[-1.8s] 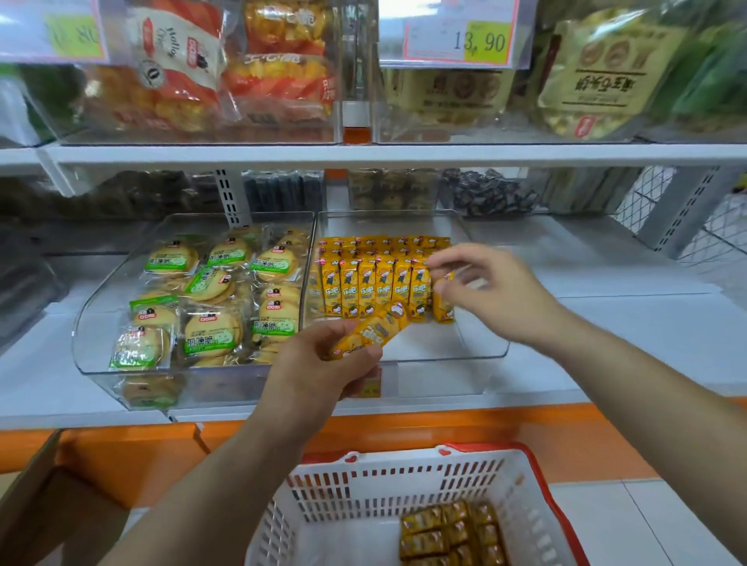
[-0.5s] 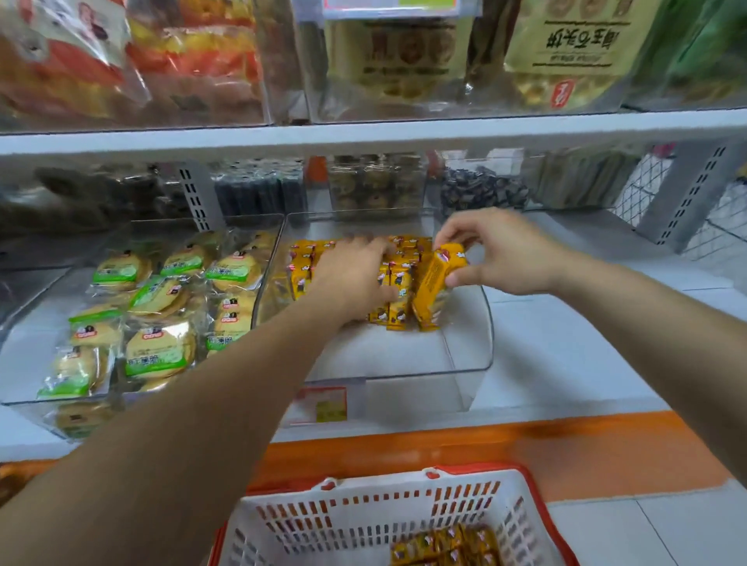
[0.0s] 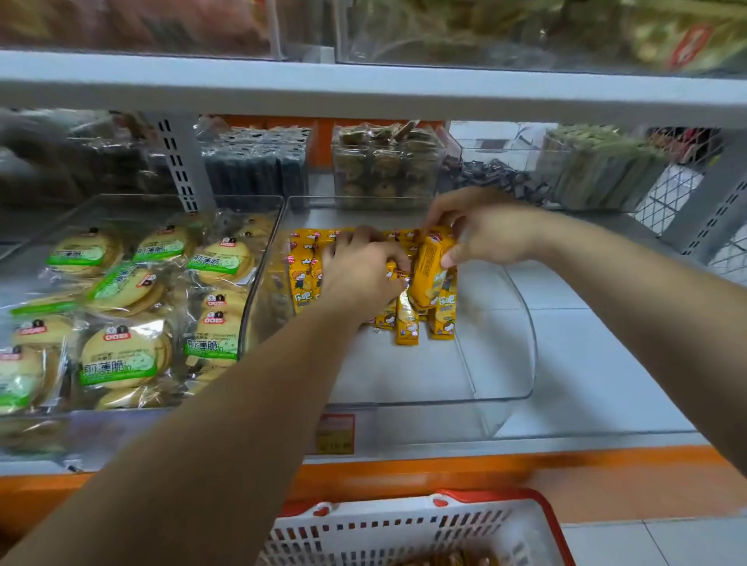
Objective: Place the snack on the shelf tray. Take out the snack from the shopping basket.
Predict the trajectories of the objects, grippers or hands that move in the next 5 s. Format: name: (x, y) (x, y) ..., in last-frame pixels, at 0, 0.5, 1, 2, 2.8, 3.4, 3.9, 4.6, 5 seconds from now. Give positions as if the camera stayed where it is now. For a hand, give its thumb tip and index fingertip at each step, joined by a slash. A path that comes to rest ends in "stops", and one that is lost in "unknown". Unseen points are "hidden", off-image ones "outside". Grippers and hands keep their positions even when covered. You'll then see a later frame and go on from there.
yellow snack pack: (428, 270) (433, 277) (449, 287) stops
left hand: (404, 276)/(406, 263) (418, 316)/(409, 243) (427, 303)/(413, 230) (452, 284)/(443, 231) outside outside outside outside outside
right hand: (441, 265)/(423, 235) (427, 283)/(423, 246) (460, 265)/(467, 222) (464, 320)/(488, 271) outside outside outside outside outside

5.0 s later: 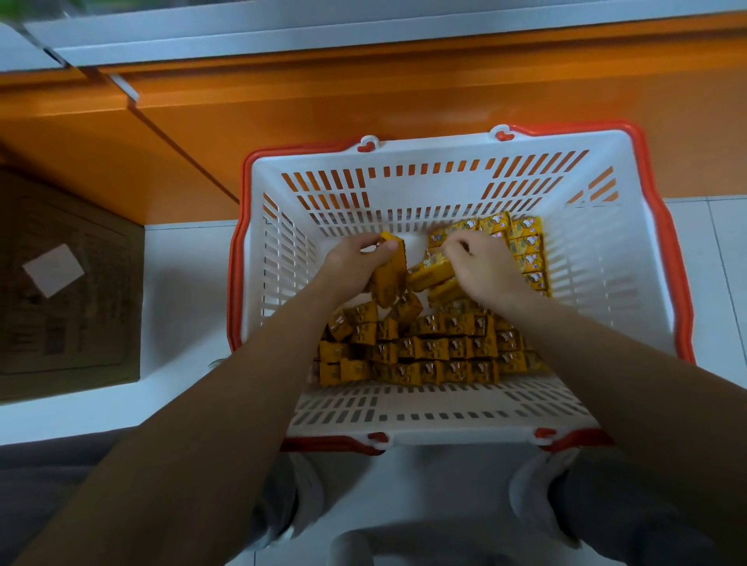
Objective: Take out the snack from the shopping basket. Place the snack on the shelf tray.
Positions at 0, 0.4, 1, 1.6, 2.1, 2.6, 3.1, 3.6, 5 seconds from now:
yellow snack pack: (432, 274) (432, 305) (435, 304) (445, 287) (452, 293) (447, 260) (565, 161) hidden outside
yellow snack pack: hidden hidden hidden hidden hidden (424, 253) (410, 41) hidden hidden
yellow snack pack: (389, 268) (404, 268) (405, 259) (402, 269) (409, 270) (392, 248) (281, 15) hidden outside
left hand: (393, 237)/(392, 242) (405, 223)/(409, 243) (414, 264)/(411, 248) (431, 274)/(426, 269) (442, 279)/(433, 267) (426, 265)/(412, 240) (409, 99)/(384, 19) unknown
right hand: (449, 241)/(443, 261) (408, 265)/(422, 260) (416, 256)/(420, 254) (432, 232)/(448, 261) (429, 236)/(438, 232) (447, 240)/(445, 217) outside unknown

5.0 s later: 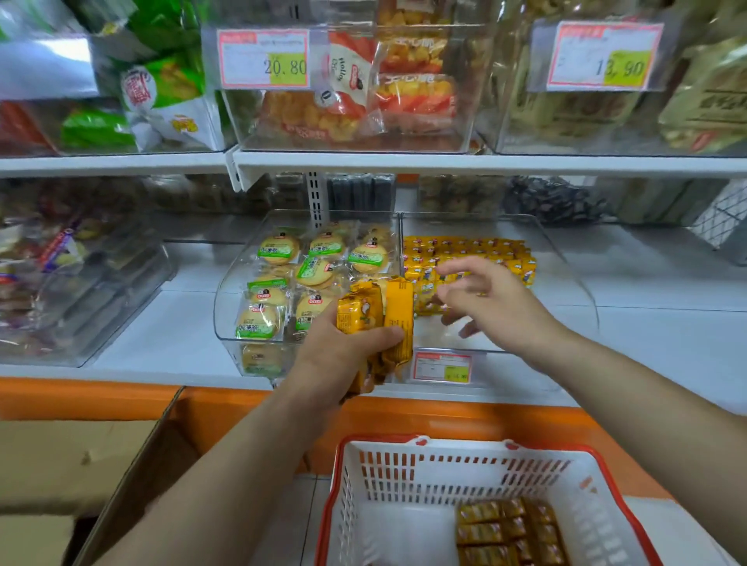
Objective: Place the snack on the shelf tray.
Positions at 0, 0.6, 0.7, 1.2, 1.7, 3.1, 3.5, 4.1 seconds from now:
yellow snack pack: (399, 319) (494, 334) (491, 336) (455, 375) (455, 289) (436, 297) stops
yellow snack pack: hidden hidden hidden hidden (365, 328) (486, 358) (482, 350) (484, 335)
yellow snack pack: (362, 327) (435, 363) (436, 361) (389, 334) (338, 341) (434, 378) (414, 369) (386, 349)
left hand: (402, 331)/(383, 309) (491, 374)/(465, 347) (492, 371)/(467, 343) (433, 341)/(418, 332) (371, 321)/(374, 322) (483, 370)/(483, 362) (459, 352)/(448, 330) (424, 331)/(416, 322)
right hand: (437, 288)/(434, 271) (522, 332)/(502, 287) (521, 317)/(501, 283) (447, 374)/(464, 368) (446, 293)/(457, 261) (468, 333)/(470, 316) (496, 341)/(501, 331) (479, 330)/(480, 286)

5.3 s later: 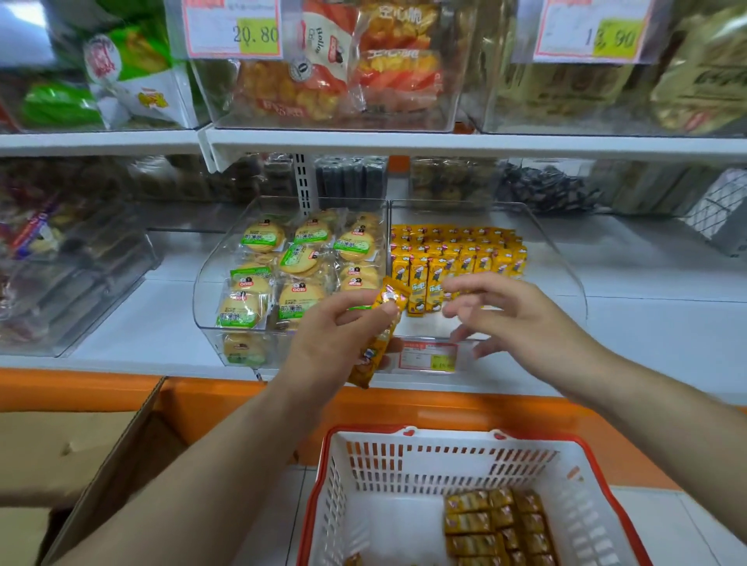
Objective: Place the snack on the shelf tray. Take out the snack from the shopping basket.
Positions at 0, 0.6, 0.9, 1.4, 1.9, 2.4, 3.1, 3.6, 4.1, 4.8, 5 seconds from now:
yellow snack pack: (378, 331) (439, 323) (437, 324) (472, 276) (452, 284) stops
yellow snack pack: hidden hidden hidden hidden hidden hidden hidden outside outside (455, 530) (458, 524)
yellow snack pack: hidden hidden hidden hidden hidden hidden hidden outside outside outside (421, 564)
left hand: (394, 305)/(389, 296) (452, 329)/(435, 320) (439, 315)/(436, 322) (422, 313)/(397, 272) (421, 337)/(383, 302) (424, 337)/(408, 305) outside/(394, 554) outside/(405, 563) outside/(399, 539) outside/(406, 554) outside/(412, 553)
right hand: (454, 308)/(439, 285) (468, 337)/(480, 332) (454, 340)/(460, 343) (479, 263)/(487, 242) (454, 275)/(455, 261) (481, 306)/(487, 293) outside/(426, 547) outside outside/(424, 561) (460, 526)/(461, 510) (462, 525)/(472, 527)

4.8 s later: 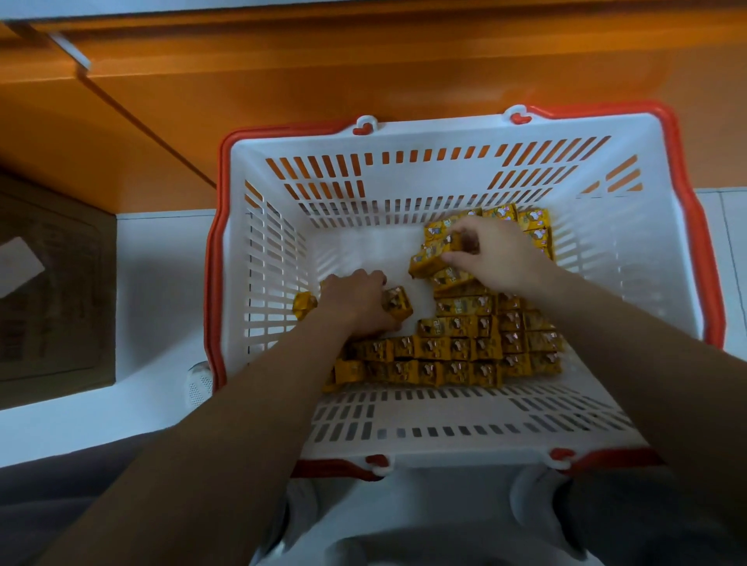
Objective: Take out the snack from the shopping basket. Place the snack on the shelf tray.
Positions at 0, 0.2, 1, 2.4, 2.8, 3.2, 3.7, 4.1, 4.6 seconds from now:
yellow snack pack: (435, 256) (439, 250) (538, 190) hidden hidden hidden hidden hidden hidden
yellow snack pack: (394, 303) (396, 289) (385, 176) hidden hidden hidden hidden hidden hidden
left hand: (402, 319)/(380, 282) (403, 308)/(386, 281) (511, 177)/(415, 121) unknown
right hand: (443, 251)/(445, 235) (444, 249)/(457, 250) (587, 97)/(527, 113) unknown

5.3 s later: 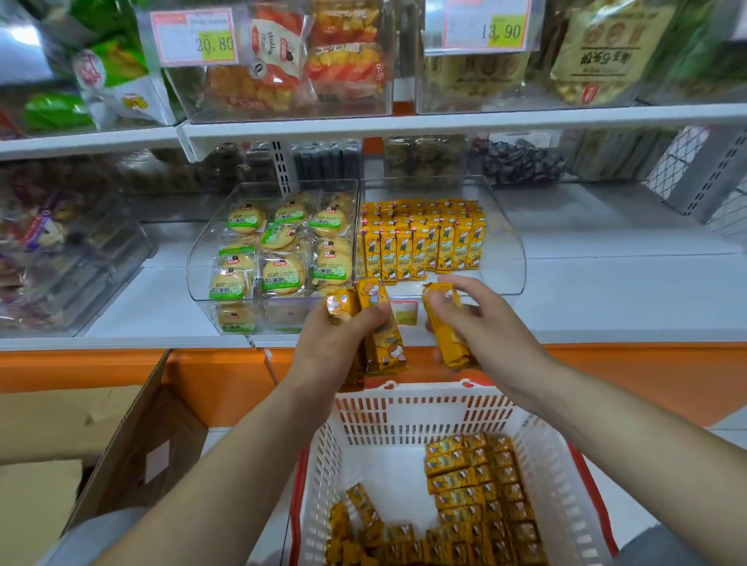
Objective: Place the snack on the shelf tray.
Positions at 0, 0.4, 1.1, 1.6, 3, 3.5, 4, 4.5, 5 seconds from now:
yellow snack pack: (448, 326) (446, 243) (435, 251) stops
yellow snack pack: (381, 326) (356, 291) (376, 288) (408, 293) (449, 256) (448, 249) stops
yellow snack pack: hidden hidden hidden (392, 320) (377, 291) (401, 294) (452, 310) (441, 296) (482, 254)
yellow snack pack: (344, 323) (323, 284) (344, 285) (370, 302) (353, 289) (374, 297) (418, 314) (396, 298) (390, 288)
left hand: (389, 305)/(379, 306) (362, 270)/(347, 266) (379, 266)/(368, 266) (413, 270)/(412, 278) (385, 280)/(374, 269) (400, 289)/(396, 277) (451, 312)/(446, 286) (418, 283)/(416, 277) (414, 273)/(401, 258)
right hand: (425, 291)/(431, 277) (443, 229)/(454, 214) (435, 244)/(447, 230) (403, 297)/(407, 267) (446, 262)/(447, 233) (449, 265)/(446, 249) (452, 292)/(452, 267) (432, 318)/(444, 286) (479, 259)/(498, 226)

